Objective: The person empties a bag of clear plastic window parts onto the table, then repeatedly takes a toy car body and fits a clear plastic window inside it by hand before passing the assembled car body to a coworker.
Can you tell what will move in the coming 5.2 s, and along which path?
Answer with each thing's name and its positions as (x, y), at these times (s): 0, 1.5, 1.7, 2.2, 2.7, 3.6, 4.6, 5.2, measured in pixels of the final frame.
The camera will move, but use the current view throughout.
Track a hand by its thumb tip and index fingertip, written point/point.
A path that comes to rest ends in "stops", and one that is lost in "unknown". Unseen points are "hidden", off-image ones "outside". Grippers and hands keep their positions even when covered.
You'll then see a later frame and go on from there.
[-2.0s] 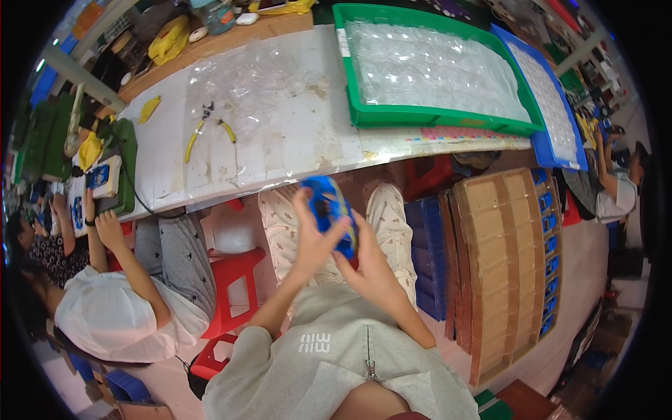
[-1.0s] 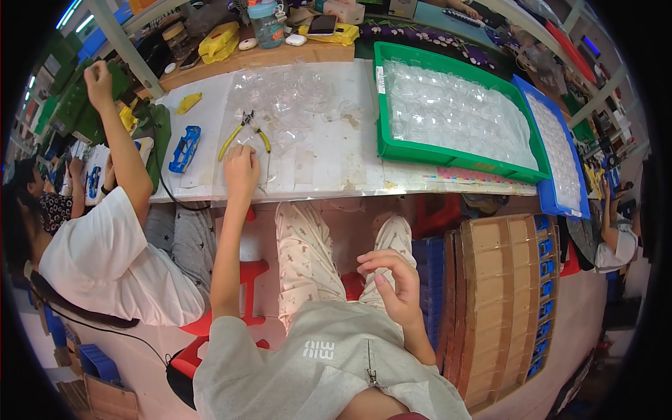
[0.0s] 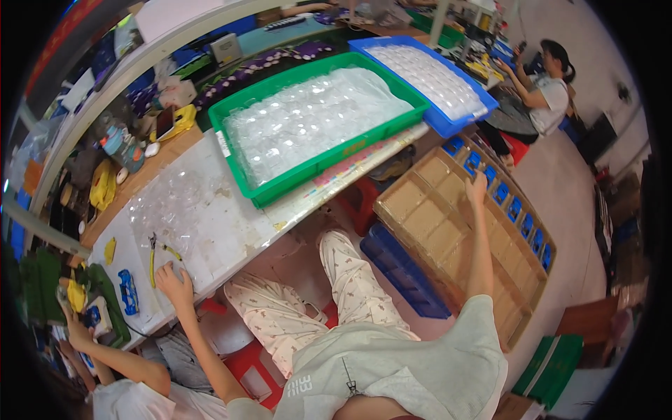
blue toy car body: (472, 163) (389, 229) (342, 264) (302, 285) (318, 282) (312, 289) (303, 305) (305, 288)
clear plastic car window: hidden (270, 292) (274, 279) (301, 310) (316, 301) (329, 297) (321, 306) (313, 288)
left hand: (180, 271)/(168, 261) (272, 303)/(271, 297) (272, 299)/(270, 294) (304, 329)/(302, 322) (315, 328)/(315, 321) (329, 332)/(336, 318) (305, 295)/(290, 274) (302, 277)/(290, 266)
right hand: (469, 180)/(474, 172) (411, 234)/(374, 215) (357, 275)/(335, 234) (292, 303)/(321, 265) (317, 288)/(334, 264) (300, 296)/(337, 280) (302, 313)/(330, 300) (314, 283)/(310, 274)

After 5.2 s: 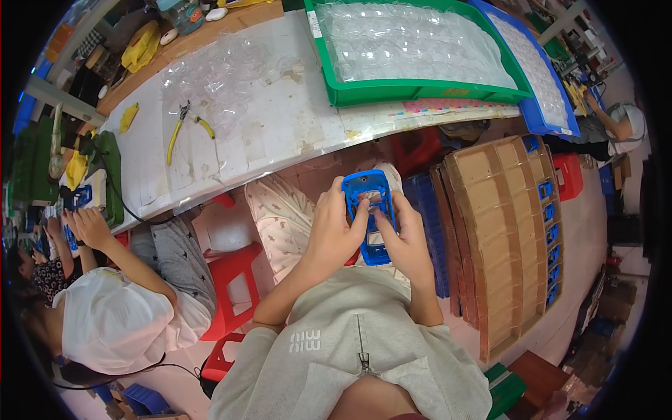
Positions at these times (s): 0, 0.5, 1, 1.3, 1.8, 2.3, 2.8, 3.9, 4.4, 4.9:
blue toy car body: (371, 216) (372, 217) (372, 217) (369, 217) (361, 219) (347, 207) (346, 208) (346, 207) (286, 199) (136, 161)
clear plastic car window: (373, 218) (373, 217) (373, 218) (371, 218) (363, 219) (353, 210) (352, 209) (350, 207) hidden hidden
left hand: (364, 201)/(353, 183) (368, 205)/(356, 193) (371, 202)/(359, 192) (368, 202)/(358, 192) (359, 206)/(351, 197) (343, 195)/(336, 184) (341, 193)/(336, 187) (350, 199)/(343, 188) (301, 195)/(274, 174) (151, 154)/(133, 159)
right hand: (377, 213)/(375, 202) (381, 207)/(379, 204) (379, 208)/(373, 198) (377, 208)/(369, 197) (368, 210)/(362, 199) (364, 220)/(358, 201) (362, 214)/(360, 212) (361, 212)/(359, 209) (313, 244)/(321, 201) (331, 234)/(324, 217)

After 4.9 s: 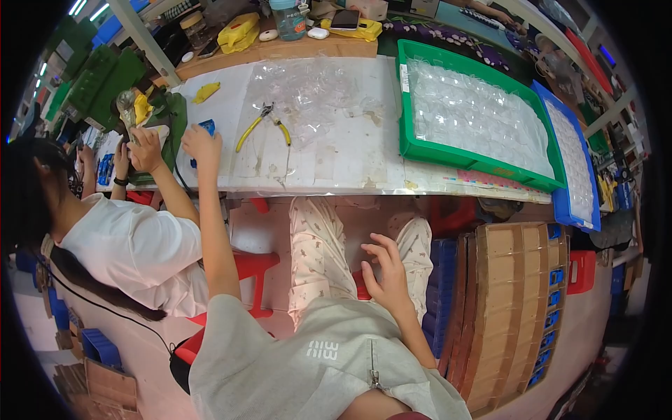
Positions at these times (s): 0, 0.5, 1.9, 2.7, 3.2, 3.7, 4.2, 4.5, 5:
blue toy car body: (554, 231) (554, 231) (538, 242) (554, 291) (456, 271) (438, 263) (433, 267) stops
clear plastic car window: hidden hidden hidden (381, 217) (405, 221) (435, 283) (432, 285) (430, 287) (435, 279)
tan compartment tray: (519, 310) (519, 310) (510, 322) (504, 317) stops
left hand: (217, 133)/(198, 131) (258, 128)/(256, 123) (343, 181)/(342, 178) (371, 240)/(380, 234) (399, 252)/(406, 244) (407, 318)/(426, 311) (405, 320)/(423, 311) (402, 308)/(419, 305) (410, 315)/(430, 308)
right hand: (367, 263)/(367, 247) (445, 255)/(458, 239) (534, 236)/(543, 235) (567, 297)/(562, 280) (444, 283)/(476, 264) (404, 267)/(453, 282) (409, 282)/(441, 266) (407, 288)/(443, 272) (408, 287)/(448, 272)

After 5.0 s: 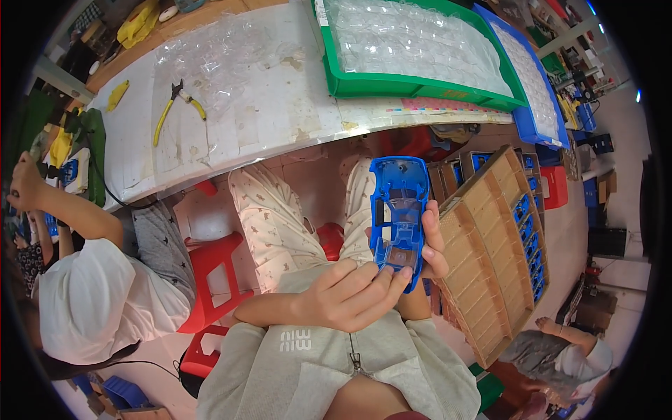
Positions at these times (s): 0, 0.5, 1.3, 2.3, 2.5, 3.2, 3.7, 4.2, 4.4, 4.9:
blue toy car body: (398, 223) (399, 226) (382, 236) (376, 242) (377, 244) (386, 233) (359, 192) (357, 196) (356, 199) (340, 195)
clear plastic car window: (402, 233) (402, 237) (388, 240) (382, 246) (382, 247) (390, 235) (357, 194) (356, 191) (355, 193) (343, 196)
left hand: (382, 280)/(403, 270) (379, 286)/(398, 275) (368, 240)/(358, 205) (371, 221)/(359, 220) (373, 218)/(363, 216) (385, 245)/(384, 225) (345, 199)/(342, 184) (347, 194)/(340, 192) (346, 190)/(339, 192) (337, 184)/(336, 175)
right hand: (373, 244)/(415, 219) (370, 245)/(418, 230) (361, 243)/(406, 256) (356, 250)/(401, 267) (358, 255)/(393, 273) (366, 250)/(406, 241) (363, 200)/(361, 180) (360, 184)/(362, 186) (360, 185)/(365, 191) (352, 202)/(353, 191)

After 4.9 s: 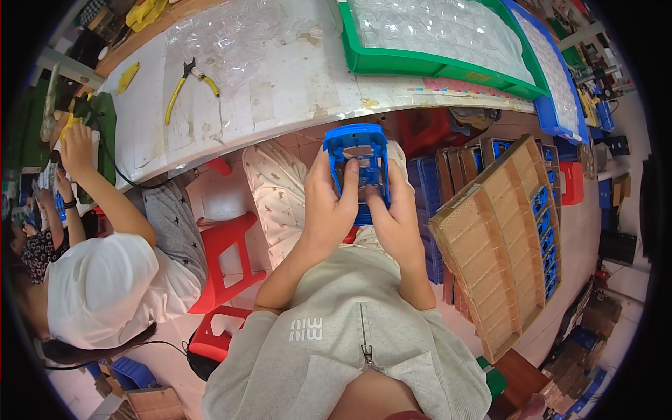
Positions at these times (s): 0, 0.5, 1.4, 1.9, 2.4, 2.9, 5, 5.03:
blue toy car body: (358, 173) (365, 174) (355, 166) (368, 175) (369, 169) (85, 183) hidden hidden
clear plastic car window: (361, 174) (367, 174) (360, 169) (371, 181) (376, 170) hidden hidden hidden
left hand: (355, 162)/(354, 152) (363, 172)/(357, 156) (346, 187)/(355, 155) (326, 179)/(358, 164) (341, 182)/(362, 161) (204, 135)/(198, 130) (307, 34)/(313, 18) (307, 34)/(313, 18)
right hand: (370, 181)/(372, 169) (375, 182)/(376, 174) (368, 234)/(399, 178) (384, 252)/(375, 211) (371, 244)/(369, 217) (465, 363)/(468, 364) unknown

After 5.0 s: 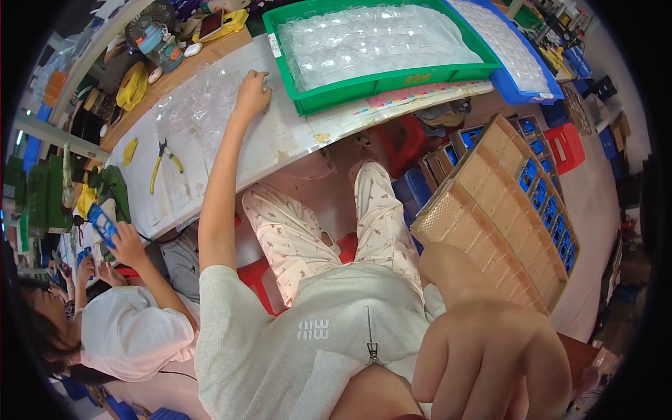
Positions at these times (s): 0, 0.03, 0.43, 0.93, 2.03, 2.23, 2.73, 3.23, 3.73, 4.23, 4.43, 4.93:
blue toy car body: (528, 174) (528, 174) (528, 174) (528, 174) (528, 174) (527, 174) (532, 172) (547, 191) (428, 202) (367, 210) (366, 214) (369, 220)
clear plastic car window: hidden hidden hidden hidden hidden hidden (254, 149) (283, 150) (329, 210) (369, 235) (373, 232) (369, 219)
left hand: (266, 89)/(268, 73) (266, 88)/(267, 73) (271, 85)/(271, 72) (265, 83)/(263, 71) (250, 135)/(247, 134) (254, 148)/(254, 143) (247, 161)/(245, 152) (287, 169)/(280, 151) (321, 219)/(325, 213) (358, 269)/(366, 263) (361, 271)/(369, 263) (362, 262)/(370, 250)

